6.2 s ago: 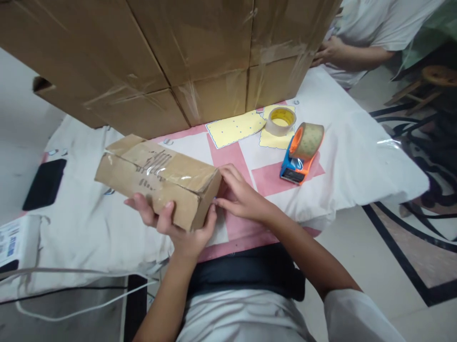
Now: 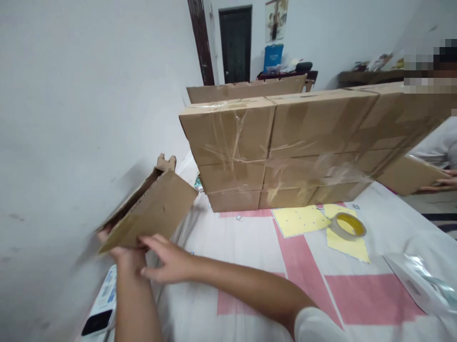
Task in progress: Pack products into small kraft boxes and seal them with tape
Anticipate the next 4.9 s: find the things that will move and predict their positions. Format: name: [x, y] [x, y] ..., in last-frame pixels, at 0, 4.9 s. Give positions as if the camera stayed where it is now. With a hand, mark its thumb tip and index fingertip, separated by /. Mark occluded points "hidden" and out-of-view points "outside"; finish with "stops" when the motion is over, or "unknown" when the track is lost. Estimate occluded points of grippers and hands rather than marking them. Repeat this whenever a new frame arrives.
small kraft box: [149, 211] [245, 244]
left hand: [108, 224]/[129, 206] [270, 260]/[268, 243]
right hand: [135, 282]/[134, 239] [264, 279]/[274, 232]

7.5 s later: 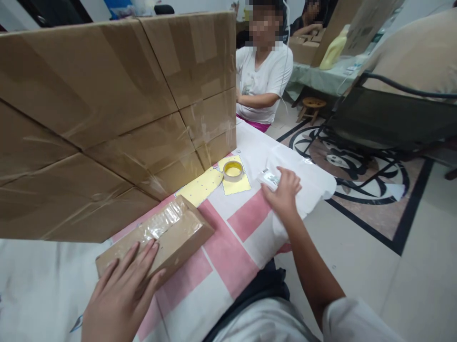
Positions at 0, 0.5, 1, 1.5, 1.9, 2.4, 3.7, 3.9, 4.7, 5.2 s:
small kraft box: [157, 242] [159, 241] [154, 244] [141, 250] stops
white tape dispenser: [270, 178] [267, 184] [237, 194] [210, 211] [211, 213] [219, 215] [219, 216] [219, 216] [219, 222] [256, 182]
strip of clear tape with white tab: hidden hidden hidden hidden [178, 240] hidden [210, 259] [207, 263] [207, 281] [201, 280]
left hand: [159, 277]/[155, 246] [159, 271]/[156, 242] [181, 246]/[183, 240] [186, 244]/[184, 243] [171, 249]/[168, 259] [168, 312]/[168, 285] [206, 265]/[210, 278] [202, 270]/[205, 288] [203, 291]/[203, 311] [199, 289]/[201, 302]
right hand: [263, 184]/[275, 170] [268, 193]/[278, 173] [248, 191]/[248, 176] [224, 194]/[217, 193] [224, 193]/[216, 191] [232, 190]/[217, 184] unknown

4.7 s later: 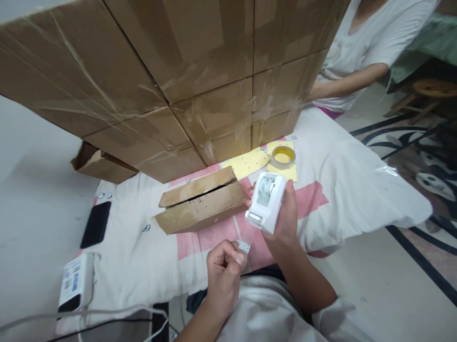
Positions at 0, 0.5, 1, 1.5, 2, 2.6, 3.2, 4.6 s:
small kraft box: [201, 201] [201, 201] [201, 201] [201, 201] [201, 201] [191, 204] [196, 197] [201, 197]
white tape dispenser: [266, 201] [318, 175] [325, 165] [325, 174] [319, 174] stops
strip of clear tape with white tab: [243, 246] [234, 243] [235, 241] [229, 242] [223, 249] [202, 213] [206, 200] hidden
left hand: [240, 252]/[235, 266] [233, 248]/[231, 258] [234, 246]/[231, 255] [227, 246]/[225, 254] [223, 253]/[221, 262] [185, 214]/[191, 194] [204, 218]/[204, 204] [200, 221]/[213, 210]
right hand: [288, 176]/[265, 177] [348, 163]/[331, 161] [327, 171]/[345, 159] [316, 184]/[343, 174] [218, 235]/[222, 239] [198, 202]/[200, 208] [201, 192]/[203, 196] unknown

